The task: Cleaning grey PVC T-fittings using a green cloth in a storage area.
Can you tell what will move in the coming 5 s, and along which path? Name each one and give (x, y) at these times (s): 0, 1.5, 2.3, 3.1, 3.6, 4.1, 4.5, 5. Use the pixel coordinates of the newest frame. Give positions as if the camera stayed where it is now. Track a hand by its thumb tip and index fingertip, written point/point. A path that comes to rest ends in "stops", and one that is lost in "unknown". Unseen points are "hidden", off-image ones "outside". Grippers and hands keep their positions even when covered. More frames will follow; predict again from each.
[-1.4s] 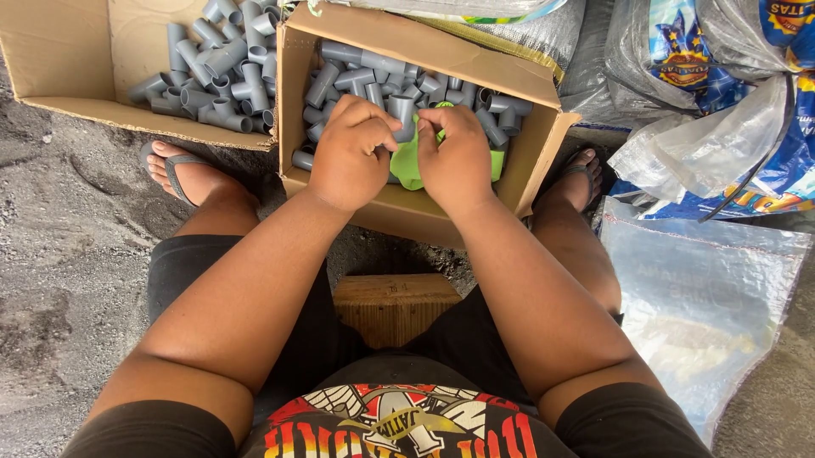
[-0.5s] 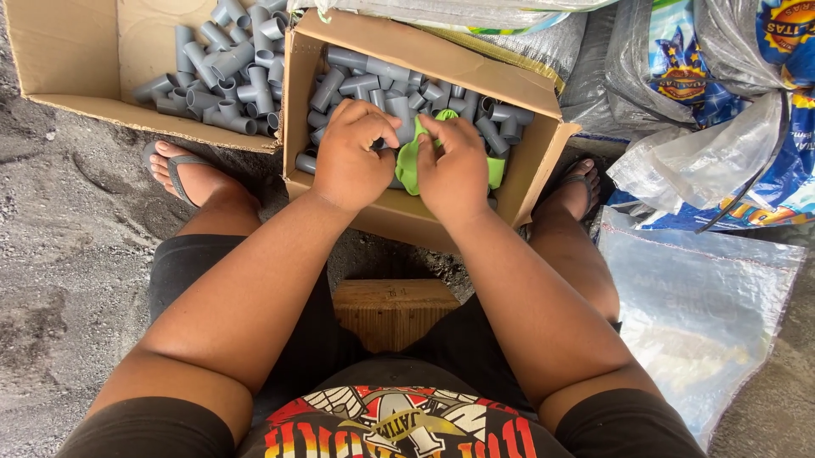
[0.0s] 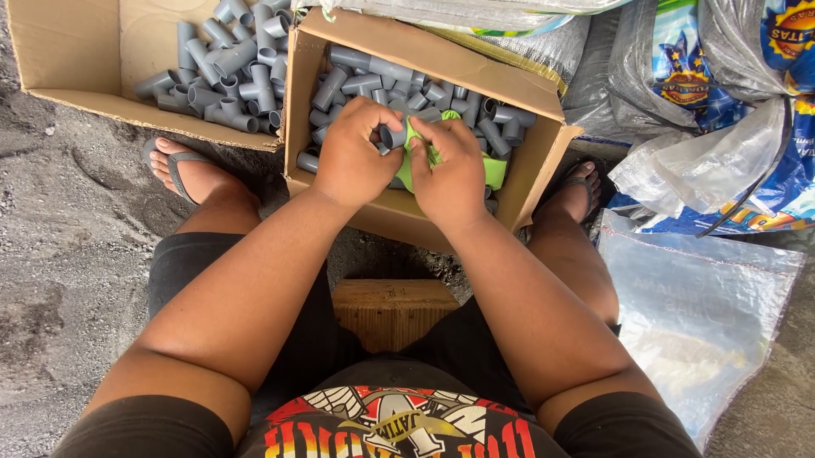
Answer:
grey PVC T-fitting: (393, 135) (402, 121) (389, 116) (384, 114) (386, 117) (382, 118) (364, 131) (378, 140)
green cloth: (436, 155) (441, 157) (454, 151) stops
left hand: (396, 141)/(392, 128) (411, 125)/(401, 130) (387, 106)/(390, 139) (379, 106)/(387, 136) (384, 110)/(381, 144) (377, 112)/(379, 137) (379, 114)/(345, 90) (380, 109)/(388, 119)
right hand: (418, 140)/(411, 120) (411, 144)/(423, 103) (397, 148)/(396, 122) (395, 150)/(397, 134) (396, 151)/(398, 137) (390, 149)/(392, 137) (380, 149)/(385, 140) (383, 152)/(382, 141)

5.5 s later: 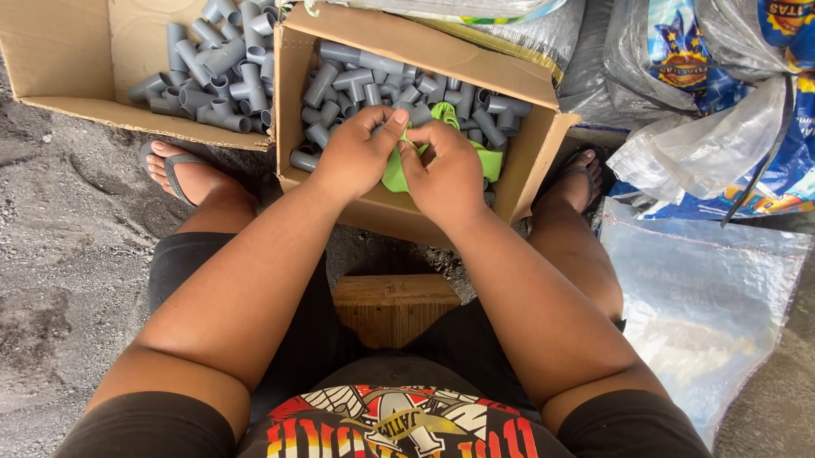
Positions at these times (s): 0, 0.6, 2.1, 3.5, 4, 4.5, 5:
grey PVC T-fitting: (397, 131) (395, 127) (385, 114) (383, 115) (385, 116) (385, 111) (380, 118)
green cloth: (453, 145) (432, 147) (447, 149) (452, 146) stops
left hand: (398, 110)/(403, 122) (379, 105)/(382, 130) (381, 114)/(379, 121) (383, 116)/(375, 124) (389, 120)/(377, 121) (389, 112)/(383, 118) (379, 114)/(377, 118)
right hand: (406, 144)/(408, 135) (413, 128)/(417, 122) (406, 128)/(408, 121) (403, 130)/(403, 123) (404, 127)/(408, 116) (398, 130)/(403, 121) (402, 125)/(403, 118)

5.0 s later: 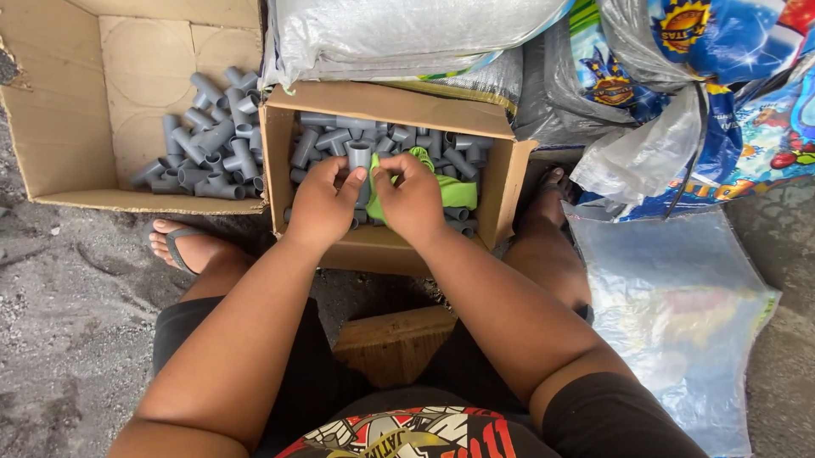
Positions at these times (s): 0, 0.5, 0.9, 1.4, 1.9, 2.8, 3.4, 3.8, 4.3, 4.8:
grey PVC T-fitting: (359, 169) (356, 166) (349, 165) (357, 168) (352, 167) (351, 162) (356, 168) (353, 164) (354, 163) (343, 179)
left hand: (358, 166)/(357, 169) (350, 168)/(350, 170) (348, 170)/(348, 171) (355, 167)/(354, 170) (350, 168)/(351, 170) (348, 162)/(349, 163) (355, 166)/(354, 169) (348, 161)/(354, 166) (337, 165)/(354, 161) (353, 181)/(343, 164)
right hand: (380, 172)/(380, 166) (373, 180)/(373, 174) (364, 183)/(365, 177) (379, 168)/(377, 164) (364, 188)/(364, 183) (361, 188)/(361, 181) (375, 173)/(375, 168) (368, 181)/(367, 173) (370, 174)/(371, 165) (365, 173)/(364, 167)

